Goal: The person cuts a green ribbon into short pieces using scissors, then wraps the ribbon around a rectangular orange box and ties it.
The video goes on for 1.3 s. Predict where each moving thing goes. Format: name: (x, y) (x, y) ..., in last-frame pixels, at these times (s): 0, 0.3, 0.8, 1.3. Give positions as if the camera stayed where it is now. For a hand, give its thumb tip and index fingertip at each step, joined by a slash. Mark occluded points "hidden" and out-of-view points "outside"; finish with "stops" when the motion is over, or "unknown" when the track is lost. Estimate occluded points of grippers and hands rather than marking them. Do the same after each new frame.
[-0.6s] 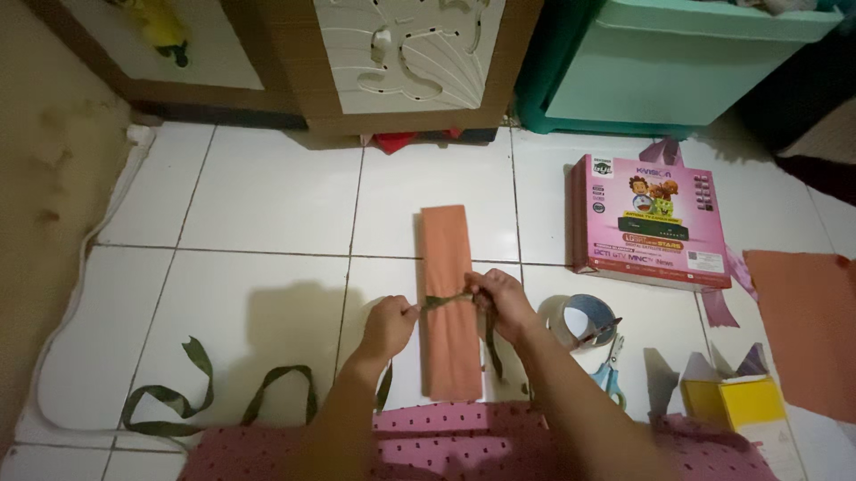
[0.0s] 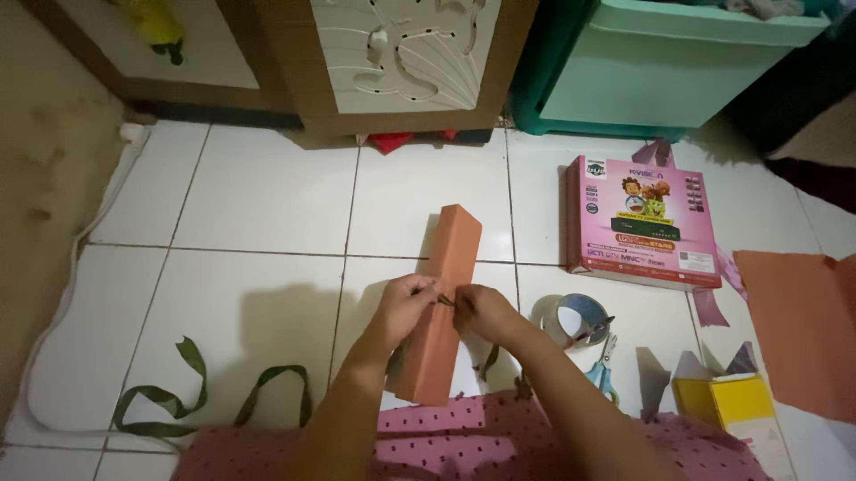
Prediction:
left hand: (436, 286)/(440, 288) (427, 292)/(430, 304) (447, 294)/(447, 310) (438, 297)/(444, 298)

